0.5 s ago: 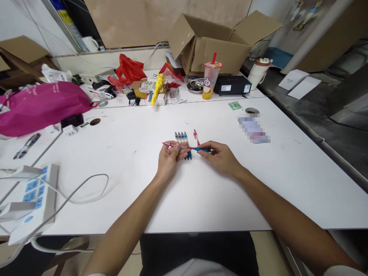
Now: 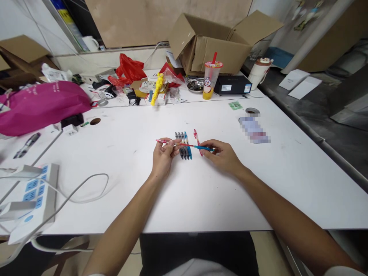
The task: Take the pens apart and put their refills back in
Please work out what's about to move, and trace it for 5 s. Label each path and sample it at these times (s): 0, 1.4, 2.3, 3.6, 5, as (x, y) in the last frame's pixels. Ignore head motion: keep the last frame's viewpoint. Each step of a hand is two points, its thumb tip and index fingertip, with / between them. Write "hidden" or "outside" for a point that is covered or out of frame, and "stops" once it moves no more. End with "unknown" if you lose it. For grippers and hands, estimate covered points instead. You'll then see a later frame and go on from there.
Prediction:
pen with red top and blue grip: (185, 145) (189, 147) (185, 147) (184, 155) (194, 144)
left hand: (175, 140)/(171, 142) (186, 145)/(182, 145) (184, 143)/(179, 144) (183, 145)/(177, 134) (181, 148)/(184, 146)
right hand: (201, 151)/(199, 146) (199, 152)/(195, 150) (200, 150)/(199, 157) (192, 175)/(184, 163) (197, 158)/(193, 154)

